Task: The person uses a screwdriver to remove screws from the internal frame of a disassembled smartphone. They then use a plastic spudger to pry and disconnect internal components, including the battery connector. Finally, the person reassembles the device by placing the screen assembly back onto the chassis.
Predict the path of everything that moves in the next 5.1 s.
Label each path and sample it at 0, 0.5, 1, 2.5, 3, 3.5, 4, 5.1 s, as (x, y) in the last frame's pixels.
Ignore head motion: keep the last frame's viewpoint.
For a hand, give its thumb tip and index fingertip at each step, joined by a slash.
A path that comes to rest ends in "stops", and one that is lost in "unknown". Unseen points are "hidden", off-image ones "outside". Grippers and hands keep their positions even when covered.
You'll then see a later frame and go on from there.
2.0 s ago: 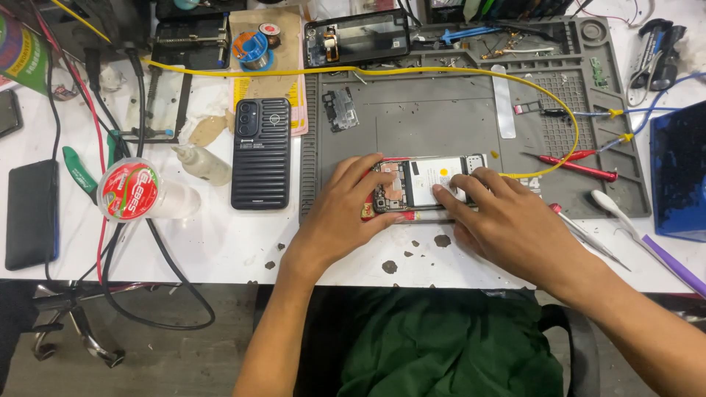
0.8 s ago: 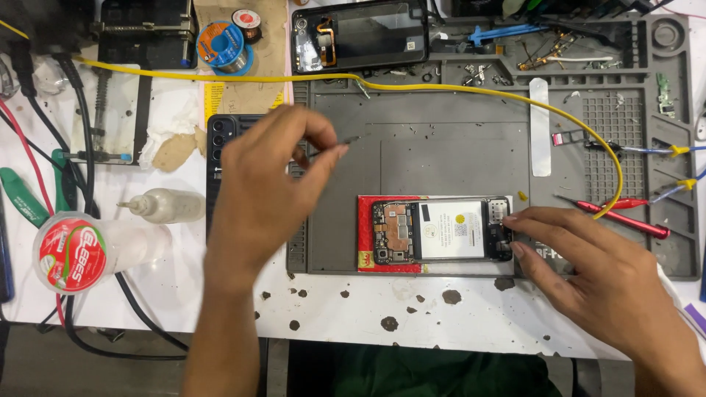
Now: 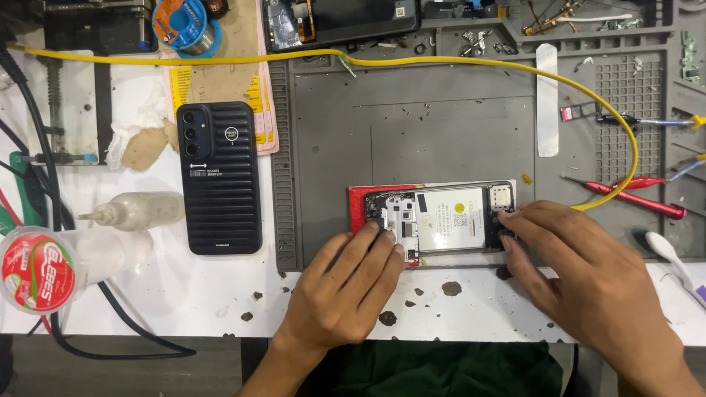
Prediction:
silver precision screwdriver with red cap: (624, 282) (624, 282) (624, 282) (624, 282) (624, 282) (624, 284) (518, 123) (491, 90)
left hand: (392, 253)/(398, 252) (406, 259)/(393, 245) (400, 265)/(378, 194) (388, 268)/(377, 239) (415, 263)/(405, 222) (395, 252)/(399, 222) (393, 255)/(394, 214) (410, 255)/(389, 209)
right hand: (508, 244)/(508, 218) (498, 248)/(499, 221) (497, 250)/(497, 223) (419, 261)/(398, 232) (638, 88)/(642, 66) (609, 302)/(623, 268) (518, 123)/(594, 67) (493, 86)/(540, 37)

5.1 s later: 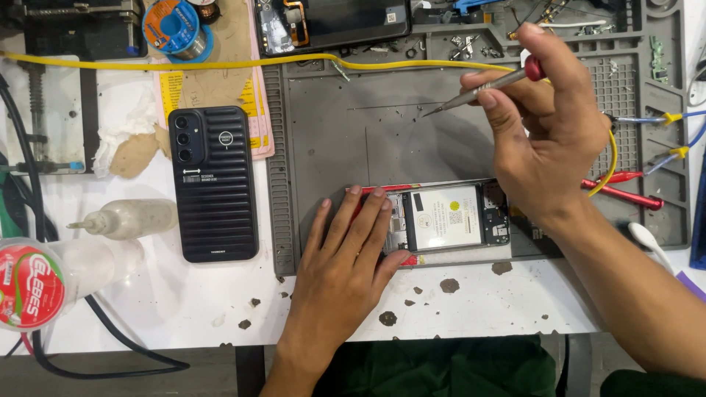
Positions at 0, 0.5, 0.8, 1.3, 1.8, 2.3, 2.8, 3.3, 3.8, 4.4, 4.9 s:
silver precision screwdriver with red cap: (485, 89) (498, 136) (462, 160) (452, 163) (446, 173) (438, 182) (456, 145) (454, 144) (458, 143) (443, 177) hidden
right hand: (488, 86)/(532, 38) (502, 129)/(553, 61) (459, 168)/(489, 111) (452, 168)/(477, 117) (446, 179)/(470, 137) (440, 184)/(454, 148) (456, 141)/(477, 88) (457, 138)/(473, 88) (461, 138)/(479, 85) (447, 179)/(464, 138) (446, 200)/(391, 204)

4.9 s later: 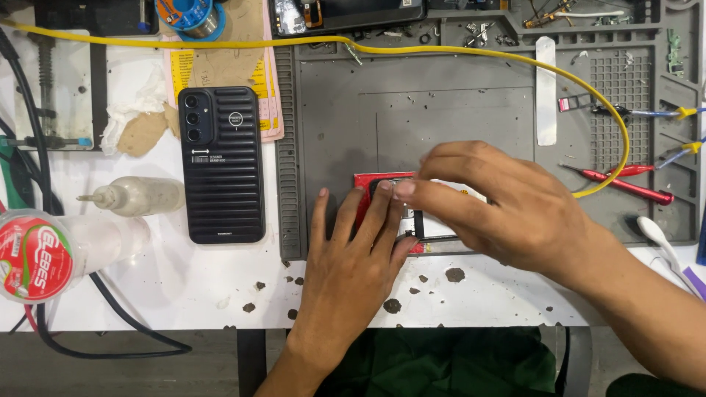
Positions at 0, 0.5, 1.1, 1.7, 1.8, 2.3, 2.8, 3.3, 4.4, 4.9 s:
silver precision screwdriver with red cap: hidden hidden (426, 196) (451, 146) (522, 47) (490, 58) (491, 128) (459, 175) (421, 238) hidden
left hand: (417, 238)/(398, 194) (417, 239)/(397, 193) (418, 242)/(398, 194) (416, 239)/(399, 196) (417, 239)/(399, 194) (411, 239)/(398, 195) (383, 224)/(379, 209) (396, 232)/(387, 229) (379, 255)/(385, 231) (383, 253)/(383, 231)
right hand: (461, 182)/(405, 184) (434, 183)/(408, 171) (461, 183)/(410, 178) (433, 154)/(441, 108) (489, 45)/outside (471, 59)/outside (465, 144)/(518, 37) (444, 186)/(482, 85) (401, 249)/(413, 206) (415, 262)/(391, 253)

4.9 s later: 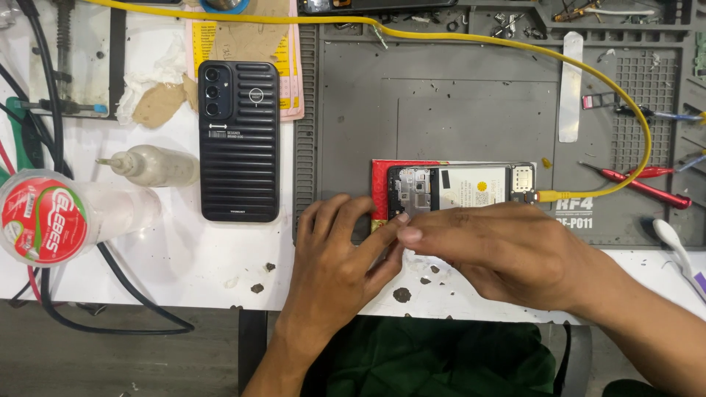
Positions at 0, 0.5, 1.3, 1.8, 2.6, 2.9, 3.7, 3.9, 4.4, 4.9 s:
silver precision screwdriver with red cap: hidden hidden hidden (432, 253) (532, 52) (524, 39) (504, 136) (509, 151) (475, 173) (491, 157)
left hand: (398, 240)/(401, 217) (406, 238)/(401, 218) (399, 239)/(399, 217) (402, 243)/(401, 217) (399, 234)/(398, 217) (398, 232)/(399, 214) (424, 196)/(420, 198) (418, 194)/(413, 201) (398, 191)/(392, 187) (401, 188)/(398, 186)
right hand: (436, 247)/(415, 235) (439, 239)/(410, 241) (438, 252)/(408, 247) (422, 264)/(400, 252) (480, 63)/(579, 4) (484, 46)/outside (469, 154)/(542, 42) (468, 174)/(561, 74) (438, 193)/(508, 128) (454, 183)/(542, 93)

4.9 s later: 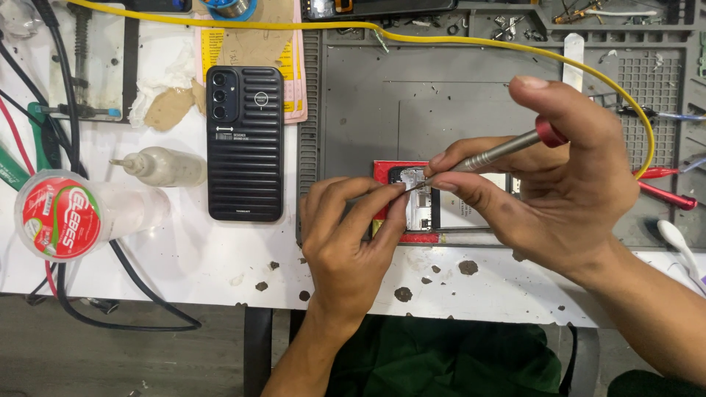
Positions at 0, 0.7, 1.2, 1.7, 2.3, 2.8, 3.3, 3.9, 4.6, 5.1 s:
silver precision screwdriver with red cap: (487, 159) (496, 146) (490, 150) (434, 147) (421, 150) hidden hidden hidden (504, 47) (478, 172)
left hand: (400, 190)/(397, 188) (399, 192)/(393, 185) (399, 187)/(392, 186) (441, 238)/(401, 201) (439, 235)/(401, 201) (438, 232)/(401, 204) (438, 236)/(403, 202) (435, 233)/(404, 203) (428, 229)/(404, 198) (421, 197)/(403, 181)
right hand: (451, 185)/(533, 97) (457, 159)/(548, 72) (447, 169)/(547, 76) (409, 162)/(433, 107) (399, 164)/(412, 115) (390, 173)/(385, 136) (407, 172)/(366, 152) (426, 160)/(384, 141) (479, 52)/(532, 2) (455, 185)/(503, 121)

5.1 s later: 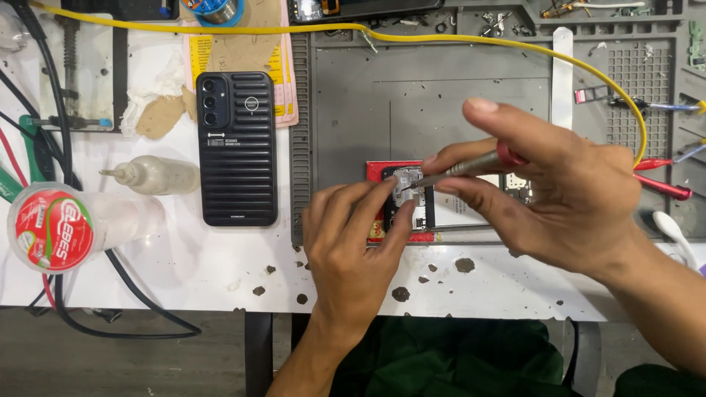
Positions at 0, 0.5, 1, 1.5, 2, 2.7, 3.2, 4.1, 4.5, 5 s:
silver precision screwdriver with red cap: (466, 169) (496, 163) (519, 147) (509, 150) (513, 151) (459, 222) (443, 222) (462, 221) (470, 220) hidden
left hand: (412, 195)/(393, 180) (405, 202)/(401, 191) (408, 205)/(405, 193) (406, 205)/(403, 196) (409, 201)/(402, 192) (420, 238)/(403, 213) (418, 232)/(407, 216) stops
right hand: (445, 183)/(488, 117) (474, 186)/(551, 85) (496, 162)/(599, 45) (485, 166)/(579, 52) (484, 163)/(576, 57) (448, 236)/(464, 201) (441, 236)/(452, 197) (461, 227)/(419, 238) (420, 236)/(458, 207) (425, 266)/(435, 226)

